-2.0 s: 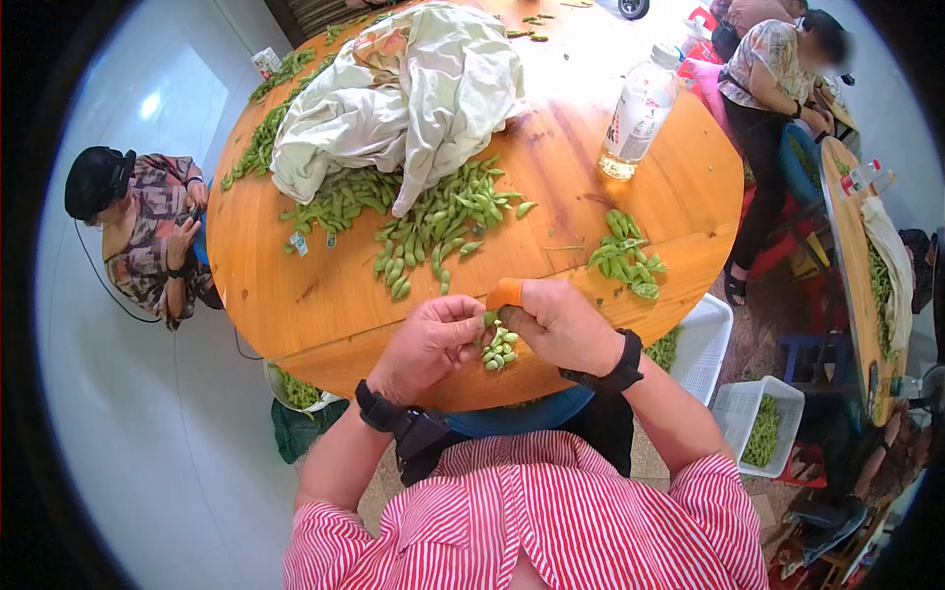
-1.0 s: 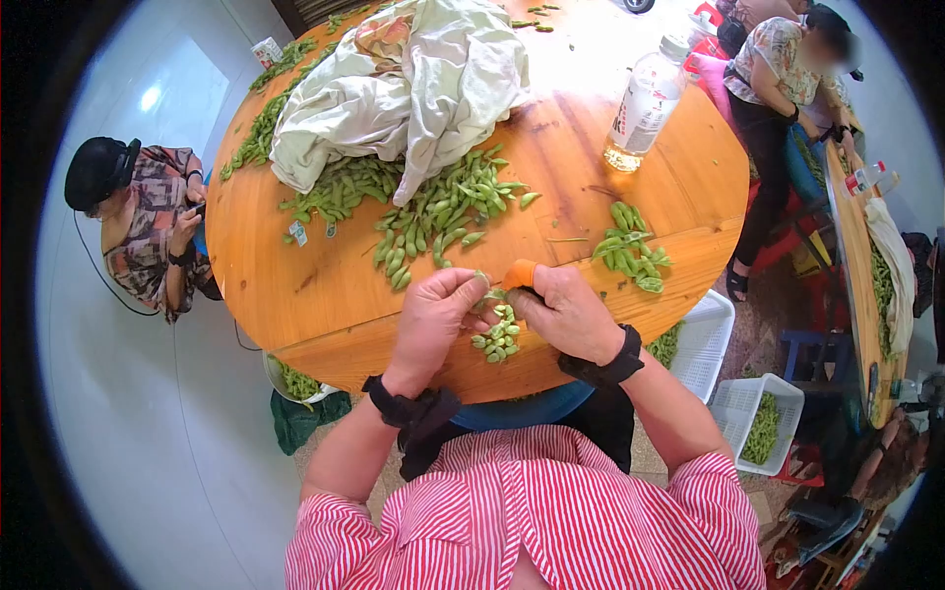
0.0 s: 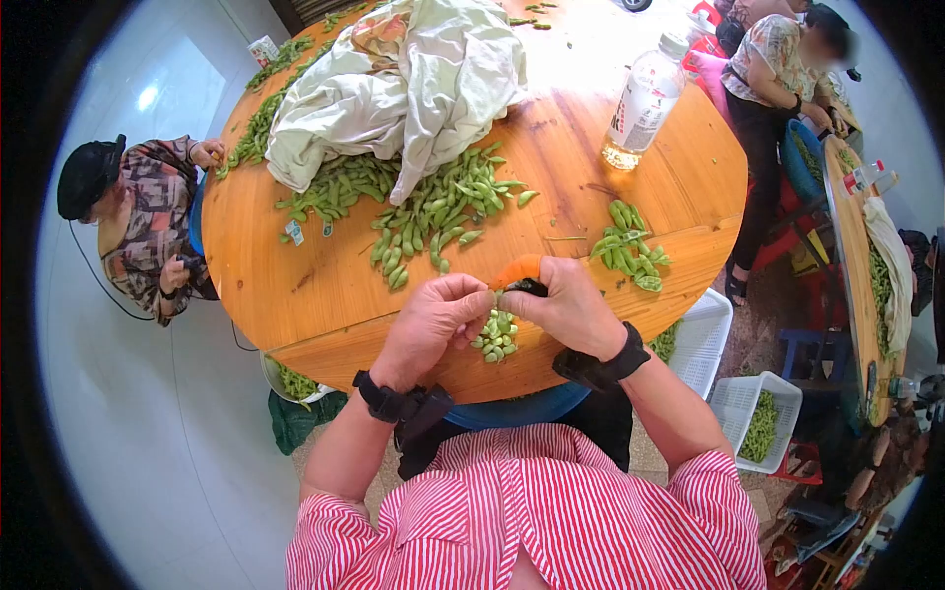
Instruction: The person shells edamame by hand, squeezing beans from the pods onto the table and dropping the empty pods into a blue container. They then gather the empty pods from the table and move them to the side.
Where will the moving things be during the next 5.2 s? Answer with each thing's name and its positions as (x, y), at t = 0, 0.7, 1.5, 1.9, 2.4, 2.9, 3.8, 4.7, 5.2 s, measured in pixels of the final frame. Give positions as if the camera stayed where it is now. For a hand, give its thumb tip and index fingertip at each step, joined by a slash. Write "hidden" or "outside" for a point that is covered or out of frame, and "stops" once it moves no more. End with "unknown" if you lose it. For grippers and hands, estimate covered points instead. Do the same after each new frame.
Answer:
small black cutting tool: (527, 286) (536, 282) (541, 319) (539, 279) (538, 278) (556, 313) hidden hidden (538, 289)
green edamame pod: (496, 296) (501, 304) (507, 294) (504, 291) (503, 284) (516, 286) hidden hidden hidden
left hand: (488, 289)/(489, 306) (506, 318)/(492, 311) (504, 307)/(502, 299) (507, 301)/(500, 299) (505, 295)/(496, 292) (504, 293)/(506, 290) (448, 249)/(443, 243) (466, 246)/(461, 236) (503, 292)/(500, 289)
right hand: (503, 300)/(502, 291) (516, 283)/(522, 275) (516, 274)/(519, 275) (517, 282)/(523, 274) (515, 279)/(522, 270) (527, 272)/(529, 268) (551, 305)/(556, 295) (589, 262)/(582, 251) (529, 290)/(527, 274)

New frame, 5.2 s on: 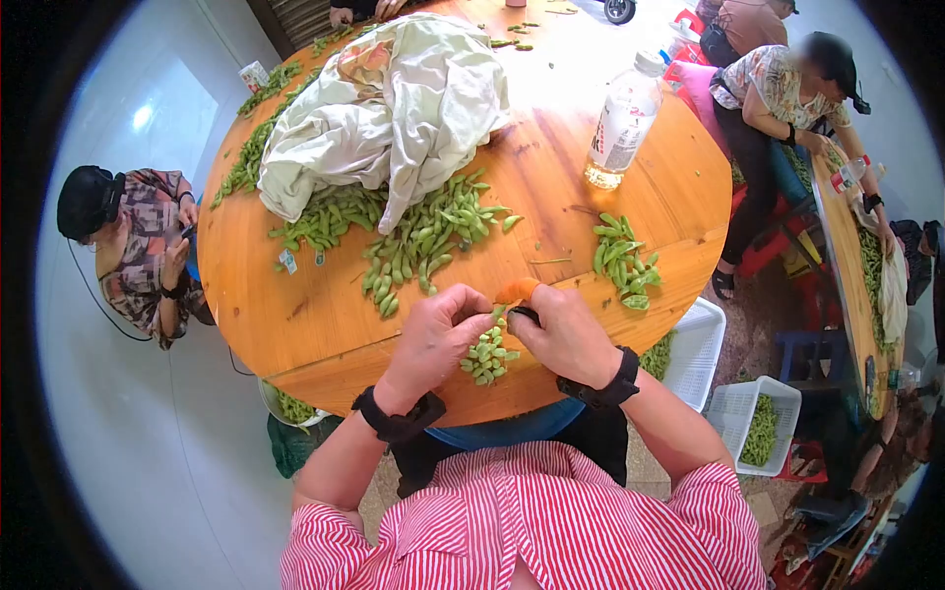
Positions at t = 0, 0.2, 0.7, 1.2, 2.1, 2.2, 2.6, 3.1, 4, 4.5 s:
green edamame pod: hidden hidden hidden hidden hidden hidden hidden hidden (514, 303) (491, 318)
left hand: (490, 318)/(486, 314) (492, 323)/(485, 316) (489, 322)/(487, 322) (495, 324)/(487, 313) (485, 300)/(488, 319) (485, 297)/(487, 316) (491, 308)/(500, 327) (491, 303)/(484, 294) (506, 302)/(496, 300) (487, 310)/(485, 311)
right hand: (515, 314)/(513, 299) (517, 317)/(525, 311) (512, 326)/(507, 314) (515, 319)/(512, 313) (506, 320)/(508, 306) (506, 318)/(510, 307) (507, 318)/(513, 311) (581, 254)/(592, 252) (518, 311)/(513, 292) (496, 324)/(494, 310)

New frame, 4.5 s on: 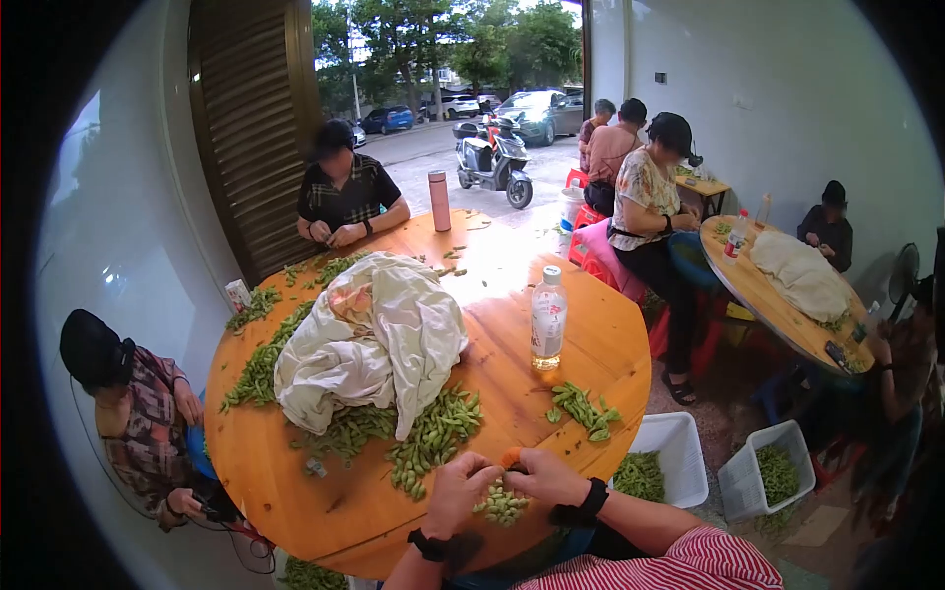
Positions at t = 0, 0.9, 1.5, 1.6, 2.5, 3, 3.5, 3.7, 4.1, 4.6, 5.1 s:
green edamame pod: hidden hidden hidden hidden hidden hidden (455, 474) (485, 464) (506, 472) stops
left hand: (497, 468)/(495, 471) (501, 480)/(490, 481) (502, 477)/(501, 476) (506, 483)/(500, 482) (485, 486)/(480, 476) (466, 466)/(461, 455) (456, 454)/(448, 452) (480, 462)/(482, 468) (502, 475)/(501, 474) stops
right hand: (505, 478)/(500, 471) (505, 478)/(509, 473) (516, 475)/(513, 468) (515, 475)/(512, 468) (559, 438)/(564, 436) (530, 472)/(526, 464) (524, 469)/(515, 463) (521, 459)/(520, 456) (518, 469)/(512, 462) (516, 475)/(516, 472) (513, 475)/(513, 472)

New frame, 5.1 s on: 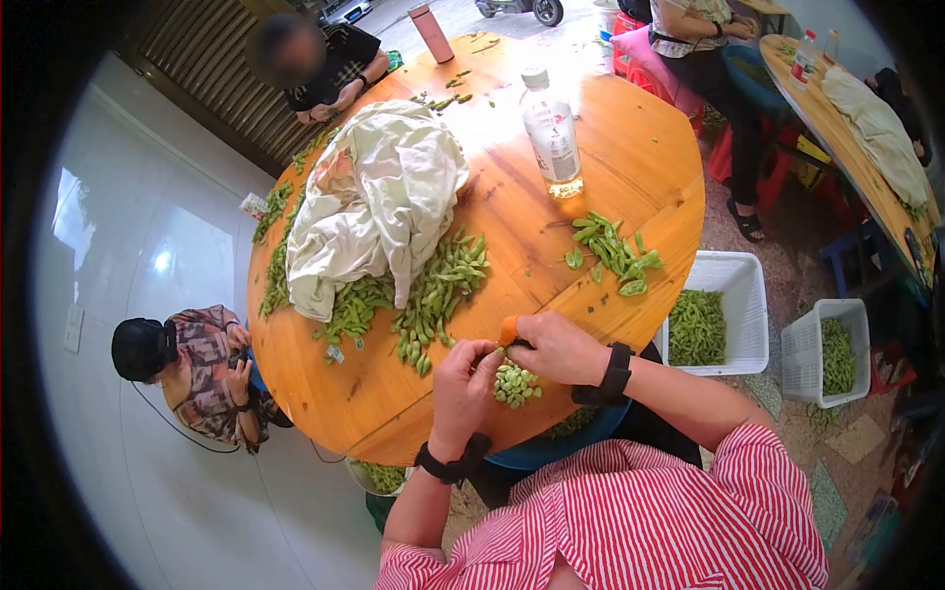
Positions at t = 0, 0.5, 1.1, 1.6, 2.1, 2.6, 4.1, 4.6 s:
green edamame pod: (501, 351) (496, 350) (572, 285) hidden hidden hidden hidden hidden
green edamame pod: hidden hidden hidden hidden (458, 312) (495, 340) (500, 342) (502, 353)
left hand: (495, 351)/(492, 352) (489, 346)/(490, 348) (445, 285)/(443, 272) (431, 290)/(426, 289) (450, 321)/(451, 322) (482, 342)/(482, 338) (491, 346)/(492, 347) (504, 359)/(500, 357)
right hand: (513, 349)/(516, 342) (507, 350)/(512, 341) (586, 278)/(592, 274) (505, 305)/(480, 289) (548, 305)/(543, 302) (525, 332)/(522, 322) (514, 341)/(510, 331) (517, 344)/(515, 334)

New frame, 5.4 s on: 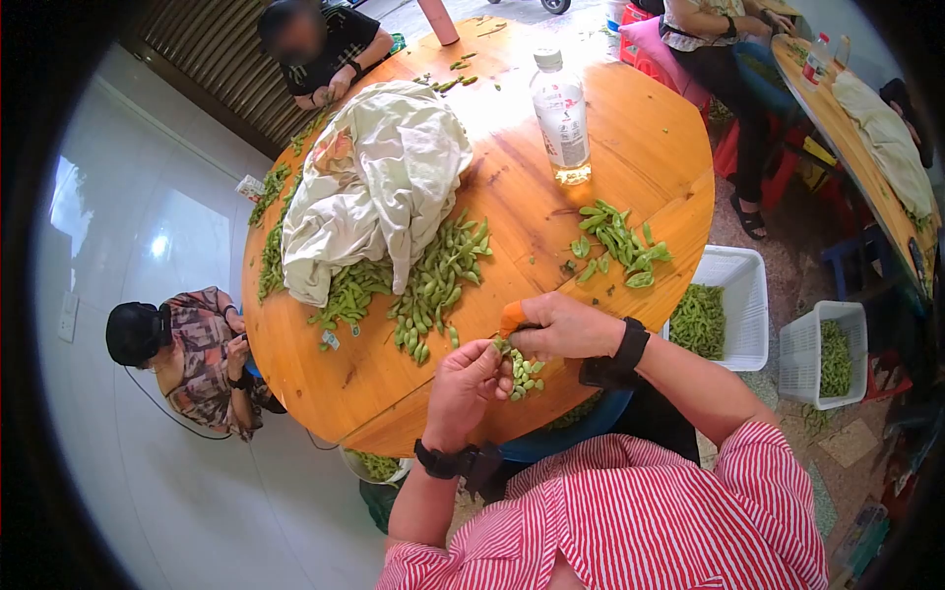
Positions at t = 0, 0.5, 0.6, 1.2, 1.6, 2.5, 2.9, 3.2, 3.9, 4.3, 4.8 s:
small black cutting tool: (529, 326) (526, 326) (526, 323) (519, 324) (520, 327) (532, 325) (551, 295) (542, 307) (524, 330) (512, 344) (514, 344)
green edamame pod: (501, 345) (492, 338) (477, 327) (496, 341) (501, 343) (510, 346) (529, 318) hidden hidden hidden hidden
green edamame pod: (453, 336) (453, 336) (453, 336) (453, 336) (453, 336) (453, 336) (453, 336) (453, 336) (458, 344) (496, 351) (498, 346)
left hand: (490, 345)/(502, 350) (480, 330)/(492, 337) (470, 326)/(482, 333) (487, 339)/(499, 344) (494, 342)/(506, 343) (505, 352)/(506, 345) (486, 357)/(487, 351) (450, 353)/(449, 345) (456, 352)/(449, 348) (493, 359)/(490, 355) (498, 359)/(494, 359)
right hand: (511, 340)/(509, 343) (510, 337)/(511, 335) (510, 337)/(514, 335) (505, 343)/(504, 329) (507, 341)/(510, 326) (511, 341)/(518, 339) (537, 308)/(540, 299) (581, 268)/(579, 265) (529, 332)/(517, 321) (511, 349)/(515, 342) (517, 349)/(517, 340)

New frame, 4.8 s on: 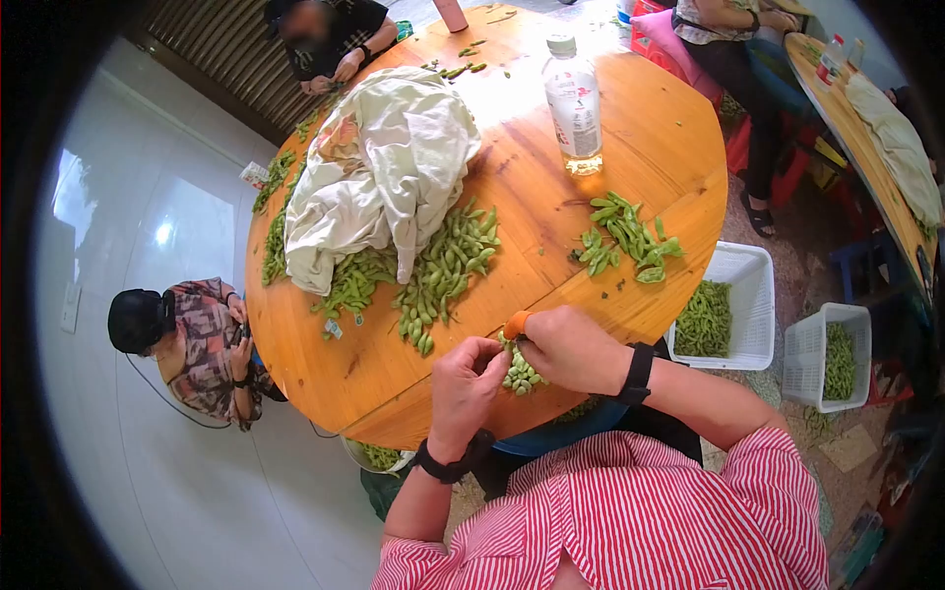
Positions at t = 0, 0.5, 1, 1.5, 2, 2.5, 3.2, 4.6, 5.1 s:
green edamame pod: (505, 341) (505, 340) (507, 350) (508, 347) (505, 352) (505, 352) (504, 346) (483, 354) (470, 356)
left hand: (504, 353)/(500, 353) (507, 356)/(501, 352) (497, 355)/(502, 357) (510, 360)/(504, 355) (491, 347)/(505, 355) (492, 338)/(510, 346) (506, 353)/(505, 339) (495, 353)/(499, 344) (478, 350)/(489, 342)
right hand: (524, 343)/(524, 334) (526, 347)/(528, 341) (520, 352)/(515, 342) (523, 348)/(518, 348) (523, 350)/(518, 344) (508, 347)/(509, 333) (510, 341)/(514, 331) (511, 349)/(511, 335) (504, 345)/(505, 335)

